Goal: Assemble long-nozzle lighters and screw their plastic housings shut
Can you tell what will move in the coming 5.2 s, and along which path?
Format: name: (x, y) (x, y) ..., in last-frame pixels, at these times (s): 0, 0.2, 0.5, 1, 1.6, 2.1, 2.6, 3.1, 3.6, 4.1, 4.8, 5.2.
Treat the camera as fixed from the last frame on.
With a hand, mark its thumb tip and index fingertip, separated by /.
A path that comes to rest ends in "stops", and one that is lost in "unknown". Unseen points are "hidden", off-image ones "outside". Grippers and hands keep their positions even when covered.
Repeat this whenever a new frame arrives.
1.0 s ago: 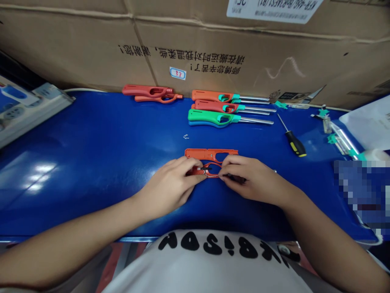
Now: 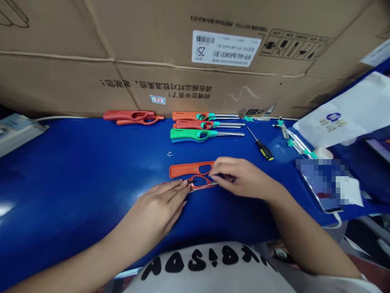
teal plastic trigger: (291, 142) (291, 142) (291, 142) (289, 142) (282, 138) (256, 131) (203, 186) (193, 188) (194, 189) (203, 178) (199, 183) (196, 185)
orange lighter body with metal nozzle: (200, 183) (200, 183) (200, 184) (200, 183) (200, 184) (201, 184) (194, 190) (193, 185) (192, 181) (197, 184) stops
left hand: (184, 203)/(193, 188) (184, 203)/(193, 186) (184, 202)/(193, 187) (184, 199)/(193, 190) (184, 196)/(192, 189) (183, 195)/(193, 188) (195, 197)/(196, 190) (189, 194)/(191, 192) (189, 194)/(193, 193) (183, 188)/(187, 185) (185, 191)/(189, 185) (187, 193)/(190, 187)
right hand: (217, 176)/(213, 179) (258, 139)/(255, 137) (277, 145)/(286, 141) (279, 143)/(286, 139) (276, 143)/(279, 138) (250, 132)/(252, 134) (204, 179)/(206, 176) (200, 189)/(203, 186) (202, 192)/(201, 190) (212, 180)/(210, 181) (210, 184)/(208, 187) (206, 185)/(203, 186)

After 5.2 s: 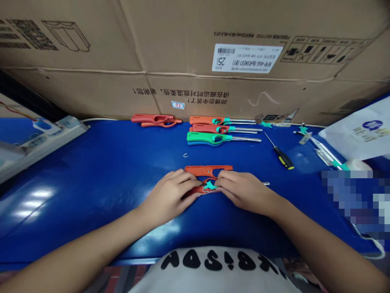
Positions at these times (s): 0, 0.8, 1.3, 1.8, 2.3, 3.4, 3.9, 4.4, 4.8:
left hand: (200, 193)/(203, 188) (201, 193)/(203, 185) (200, 193)/(203, 186) (200, 193)/(204, 188) (200, 193)/(204, 187) (201, 194)/(203, 187) (198, 197)/(210, 186) (195, 199)/(207, 186) (191, 199)/(211, 188)

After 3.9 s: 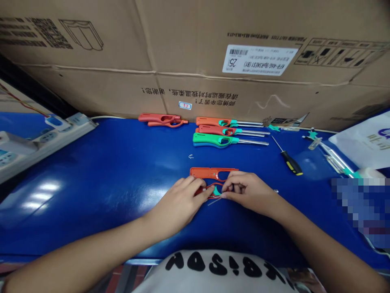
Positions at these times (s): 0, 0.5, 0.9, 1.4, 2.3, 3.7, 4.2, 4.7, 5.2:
clear lighter fuel tank: (315, 144) (315, 144) (315, 144) (315, 144) (315, 144) hidden (308, 146) (292, 146) (268, 145)
left hand: (203, 199)/(215, 189) (200, 201)/(212, 188) (196, 201)/(217, 190) (194, 198)/(215, 190) (202, 194)/(214, 182) (193, 194)/(212, 189) (194, 194)/(212, 190) (194, 195)/(211, 190) (205, 194)/(216, 183)
right hand: (221, 194)/(223, 195) (220, 192)/(222, 196) (220, 192)/(222, 195) (221, 202)/(215, 197) (231, 201)/(229, 202) (289, 146)/(300, 145) (302, 145)/(303, 141) unknown

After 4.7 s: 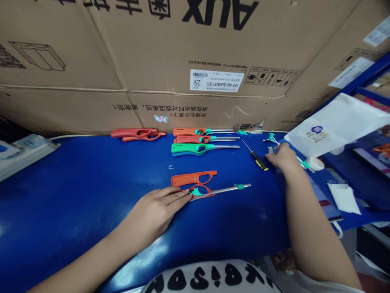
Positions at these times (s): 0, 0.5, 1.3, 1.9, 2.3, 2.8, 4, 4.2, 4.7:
clear lighter fuel tank: (258, 147) (237, 149) (173, 198) (178, 199) (178, 200) (179, 201) stops
left hand: (176, 206)/(193, 198) (185, 203)/(195, 190) (187, 198)/(187, 194) (190, 203)/(189, 197) (190, 204)/(192, 196) (191, 206)/(193, 197) (191, 207)/(196, 198) stops

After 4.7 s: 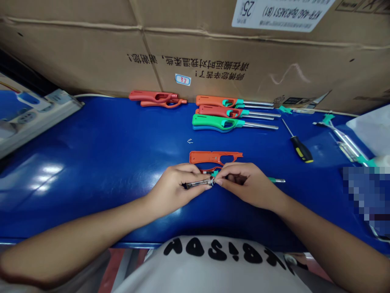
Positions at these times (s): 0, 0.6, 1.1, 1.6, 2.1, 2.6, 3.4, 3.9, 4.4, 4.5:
left hand: (210, 187)/(217, 179) (210, 186)/(214, 176) (211, 186)/(215, 179) (212, 188)/(217, 180) (211, 186)/(215, 179) (207, 183)/(212, 175) (198, 180)/(207, 178) stops
right hand: (217, 180)/(215, 184) (217, 179)/(216, 182) (216, 179)/(215, 183) (216, 179)/(214, 185) (217, 180)/(217, 185) (219, 178)/(217, 180) (222, 174)/(218, 174) (212, 175)/(213, 174) (223, 172)/(221, 175) (228, 176)/(226, 178)

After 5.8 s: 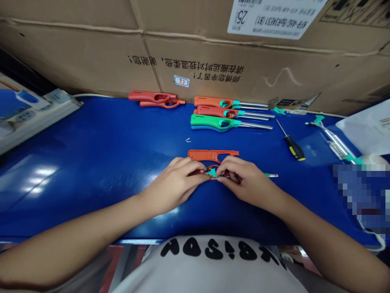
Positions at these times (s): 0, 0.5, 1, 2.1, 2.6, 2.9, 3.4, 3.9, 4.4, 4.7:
orange lighter housing cover half: (212, 155) (212, 155) (212, 155) (212, 155) (213, 155) (213, 156) (210, 163) (204, 172) stops
left hand: (203, 181)/(213, 180) (202, 182)/(214, 180) (203, 181)/(215, 180) (202, 181)/(214, 179) (198, 176)/(209, 171) (193, 167)/(204, 159) (195, 172)/(203, 156) (187, 179)/(193, 170) stops
right hand: (220, 177)/(218, 179) (226, 176)/(221, 178) (229, 178)/(223, 181) (226, 177)/(220, 181) (235, 165)/(223, 161) (234, 161)/(231, 163) (228, 159)/(221, 150) (218, 179)/(210, 167) stops

